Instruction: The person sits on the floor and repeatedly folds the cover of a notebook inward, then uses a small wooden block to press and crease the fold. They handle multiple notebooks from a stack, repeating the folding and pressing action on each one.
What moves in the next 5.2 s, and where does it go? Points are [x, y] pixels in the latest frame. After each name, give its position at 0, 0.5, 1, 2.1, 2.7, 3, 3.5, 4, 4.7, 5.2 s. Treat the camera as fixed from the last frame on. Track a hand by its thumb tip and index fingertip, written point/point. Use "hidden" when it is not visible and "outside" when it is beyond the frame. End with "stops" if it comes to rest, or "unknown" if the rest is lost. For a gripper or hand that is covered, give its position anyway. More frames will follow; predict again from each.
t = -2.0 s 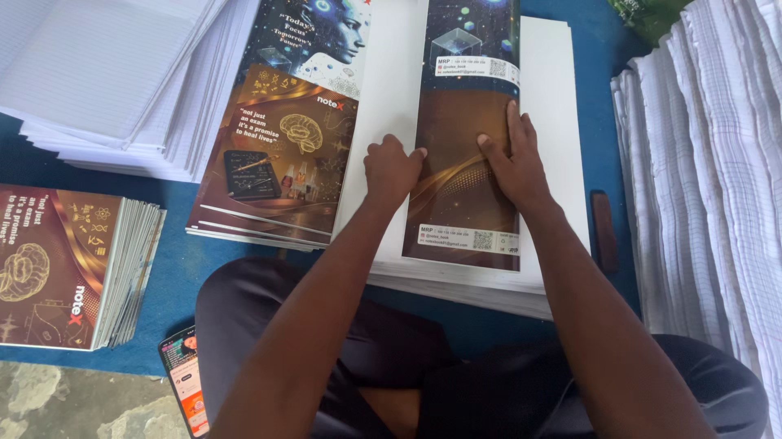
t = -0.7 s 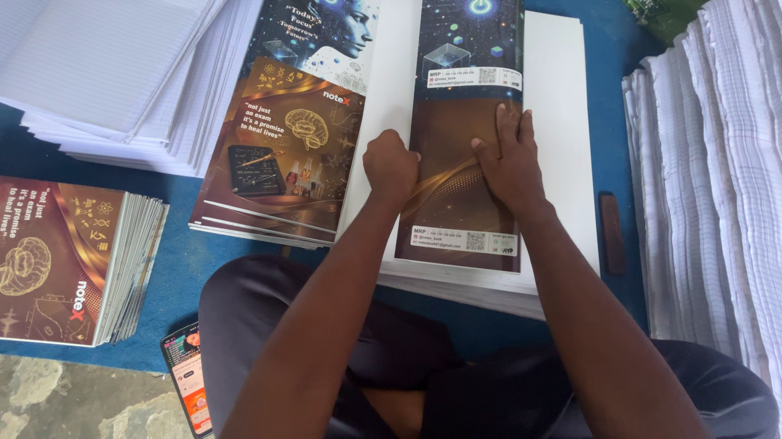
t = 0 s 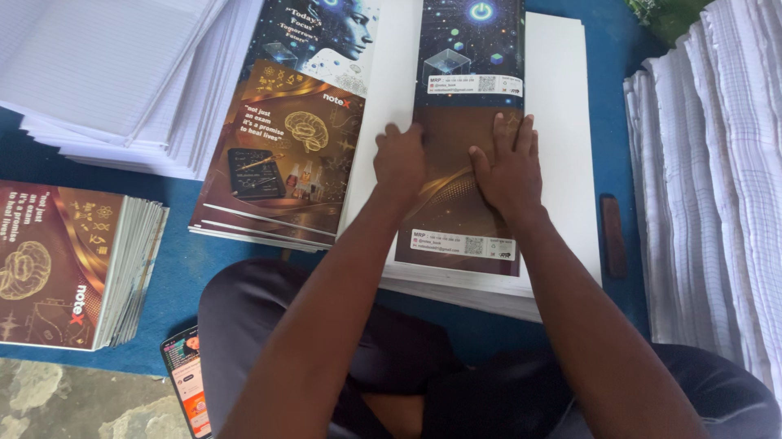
small dark wooden block: [612, 235] [612, 235] [612, 235] hidden [611, 238] [622, 196] [518, 146] [512, 152] [520, 110] [522, 81]
left hand: [416, 148]/[418, 137] [440, 166]/[429, 140] [440, 183]/[446, 119] [438, 187]/[454, 106] [438, 187]/[455, 108] [438, 186]/[456, 106] [437, 185]/[453, 106] [440, 188]/[454, 107] stops
right hand: [472, 152]/[500, 115] [469, 154]/[494, 121] [469, 157]/[492, 128] [535, 168]/[538, 149] [606, 224]/[617, 227] [614, 204]/[623, 195] [526, 166]/[520, 136] [516, 169]/[511, 143] [523, 131]/[520, 104] [525, 103]/[526, 77]

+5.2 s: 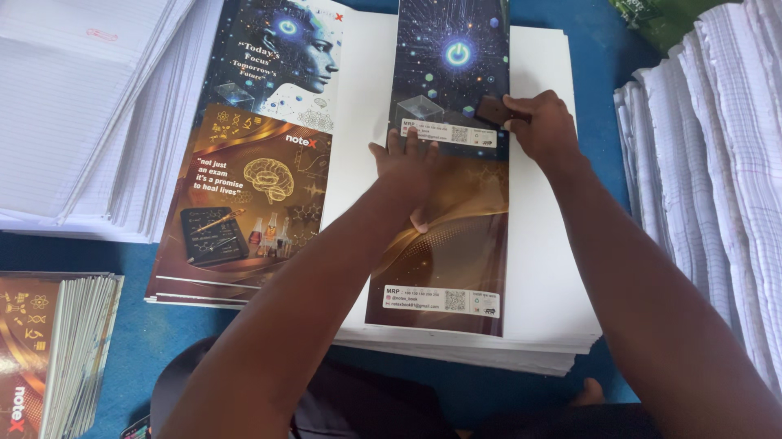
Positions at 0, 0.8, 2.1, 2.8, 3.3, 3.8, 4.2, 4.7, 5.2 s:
small dark wooden block: [499, 112] [500, 60] [502, 56] [501, 111] [498, 161] [497, 199] [495, 232] [494, 278] [496, 308]
right hand: [507, 126]/[506, 98] [507, 77]/[513, 52] [508, 70]/[514, 45] [508, 125]/[508, 96] [506, 175]/[504, 147] [507, 209]/[500, 182] [508, 240]/[500, 216] [508, 285]/[498, 264] [510, 311]/[499, 290]

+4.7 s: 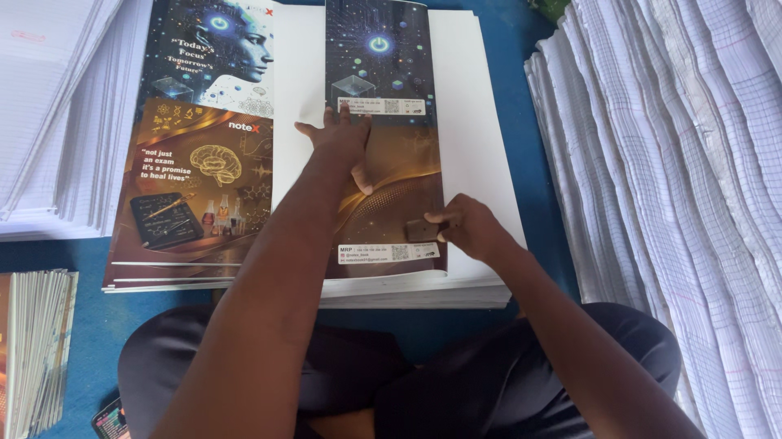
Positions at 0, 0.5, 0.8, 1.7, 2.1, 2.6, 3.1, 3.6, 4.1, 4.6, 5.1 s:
brown and blue printed notebook cover: [384, 126] [383, 125] [385, 126] [383, 125] [383, 126] [384, 128] [379, 131] [362, 135] [333, 129] [278, 118] [219, 120]
small dark wooden block: [425, 230] [430, 257] [434, 269] [531, 185] [531, 202] [528, 233] stops
left hand: [366, 196]/[370, 113] [367, 195]/[371, 113] [367, 194]/[371, 112] [366, 192]/[363, 120] [364, 183]/[355, 143] [366, 187]/[360, 164] [427, 218]/[396, 184] [429, 209]/[407, 160] [378, 190]/[368, 128] [273, 152]/[265, 85] [184, 152]/[174, 83]
right hand: [439, 237]/[429, 220] [443, 259]/[432, 242] [444, 266]/[431, 253] [522, 190]/[528, 167] [537, 197]/[543, 182] [479, 180]/[472, 181] [443, 182]/[435, 192] [445, 173]/[413, 188] [437, 180]/[420, 196] [432, 188]/[419, 196] [430, 191]/[418, 195]

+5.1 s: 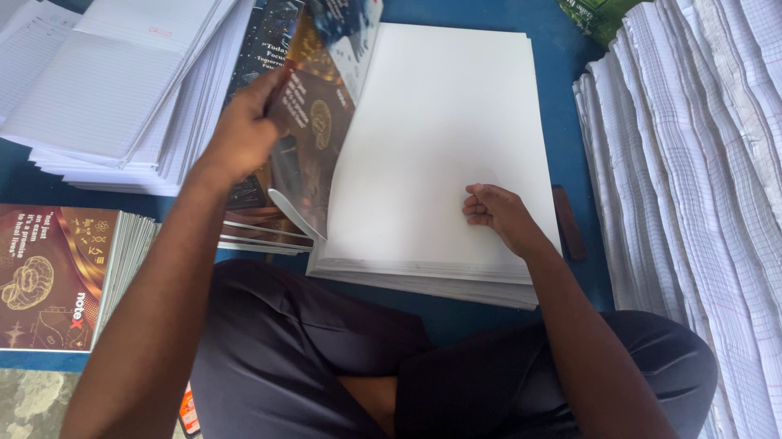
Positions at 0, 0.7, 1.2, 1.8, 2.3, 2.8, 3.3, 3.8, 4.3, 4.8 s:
brown and blue printed notebook cover: [318, 98] [274, 115] [282, 120] stops
brown and blue printed notebook cover: [437, 137] [437, 137] [437, 137] [437, 137] [436, 134] [443, 132] [450, 131] [448, 131] [477, 133] [501, 141]
left hand: [285, 122]/[287, 67] [222, 161]/[220, 122] [230, 151]/[218, 138] [318, 201]/[307, 171] [326, 189]/[325, 173] [344, 207]/[332, 179] [345, 197]/[324, 173] [334, 196]/[330, 179] [361, 200]/[354, 178] [388, 207]/[379, 186]
right hand: [479, 186]/[466, 193] [477, 190]/[466, 194] [476, 191]/[466, 194] [473, 198]/[468, 194] [530, 194]/[552, 183] [541, 195]/[558, 202] [567, 198]/[574, 197] [554, 203]/[562, 198] [580, 200]/[588, 190] [598, 174]/[612, 155]

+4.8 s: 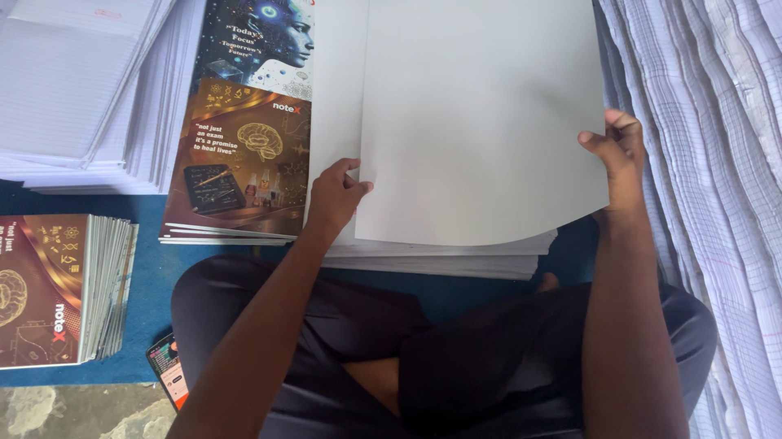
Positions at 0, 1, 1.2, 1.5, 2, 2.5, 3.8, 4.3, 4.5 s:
brown and blue printed notebook cover: [483, 107] [432, 106] [439, 105] [443, 97] [422, 99] [418, 101] stops
left hand: [370, 187]/[359, 166] [374, 192]/[360, 172] [376, 194]/[361, 173] [372, 191]/[381, 171] [389, 146]/[382, 166] [384, 146]/[377, 162] [384, 142]/[369, 135] [381, 138]/[371, 136] [379, 138]/[370, 136]
right hand: [584, 135]/[599, 113] [462, 143]/[467, 99] [442, 155]/[444, 113] [421, 171]/[421, 132] [396, 181]/[391, 147] [435, 104]/[451, 63] [432, 115]/[462, 75] [424, 121]/[453, 77] [423, 122]/[452, 77]

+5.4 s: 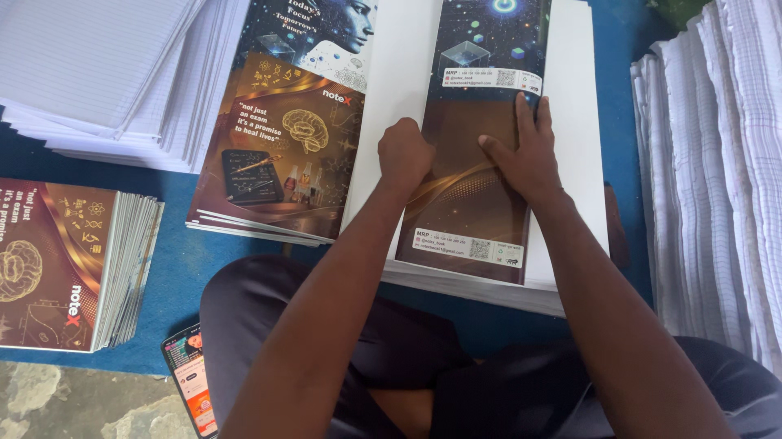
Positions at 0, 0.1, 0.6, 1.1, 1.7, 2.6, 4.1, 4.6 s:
small dark wooden block: [616, 224] [616, 224] [616, 224] [616, 224] [616, 224] [616, 224] [533, 148] [528, 139]
left hand: [428, 145]/[415, 140] [428, 145]/[416, 142] [429, 142]/[420, 134] [455, 148]/[446, 129] [461, 159]/[456, 112] [464, 120]/[461, 98] stops
right hand: [482, 140]/[524, 95] [480, 141]/[523, 96] [478, 147]/[519, 103] [476, 151]/[511, 108] [474, 158]/[508, 115] [575, 140]/[576, 126] [534, 165]/[534, 134] [530, 156]/[528, 126]

